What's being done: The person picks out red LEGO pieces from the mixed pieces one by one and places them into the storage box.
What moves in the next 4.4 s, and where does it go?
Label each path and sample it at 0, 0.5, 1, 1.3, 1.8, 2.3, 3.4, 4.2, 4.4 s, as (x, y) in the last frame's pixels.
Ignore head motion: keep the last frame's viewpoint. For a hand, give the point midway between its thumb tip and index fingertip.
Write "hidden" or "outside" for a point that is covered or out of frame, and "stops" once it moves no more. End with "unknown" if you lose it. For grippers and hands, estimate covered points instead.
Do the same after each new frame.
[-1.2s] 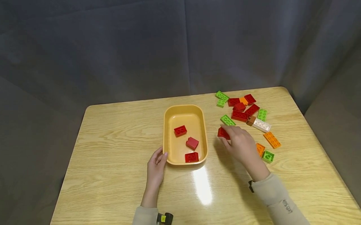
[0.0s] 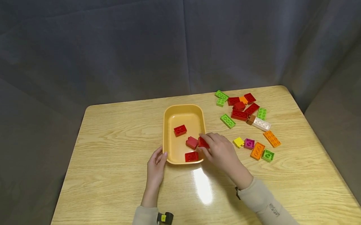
small red LEGO brick: (204, 142) (191, 147) (184, 150) (181, 153) stops
right hand: (199, 140) (189, 145) (182, 147) (180, 150) (182, 151) (181, 150) (192, 130) (209, 122) (212, 122)

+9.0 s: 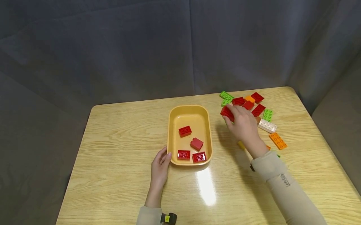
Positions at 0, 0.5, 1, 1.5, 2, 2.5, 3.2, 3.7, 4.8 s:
long red LEGO brick: (227, 113) (216, 122) (208, 129) (200, 135) (193, 142) (192, 148) (193, 151) stops
right hand: (224, 112) (212, 120) (204, 127) (197, 135) (191, 141) (190, 146) (191, 145) (196, 141) (226, 123)

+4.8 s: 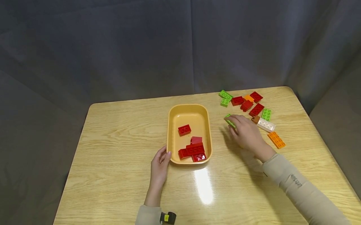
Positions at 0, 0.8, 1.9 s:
right hand: (225, 122) (239, 114) (246, 104)

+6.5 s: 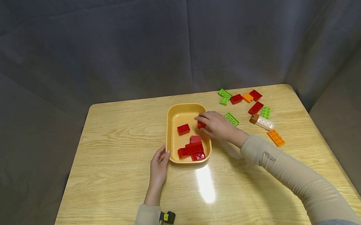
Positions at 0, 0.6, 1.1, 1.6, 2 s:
right hand: (198, 123) (198, 123) (206, 116) (217, 109) (227, 109)

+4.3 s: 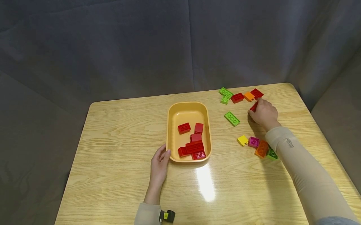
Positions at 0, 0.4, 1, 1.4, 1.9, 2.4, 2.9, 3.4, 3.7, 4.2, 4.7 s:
long red LEGO brick: (254, 107) (255, 107) (254, 107) (255, 108) (250, 110) (241, 113) (233, 117) (222, 122) (216, 125) (209, 132) (206, 135)
right hand: (251, 107) (251, 107) (250, 104) (251, 105) (245, 108) (236, 111) (229, 115) (218, 120) (212, 123) (205, 130) (202, 133)

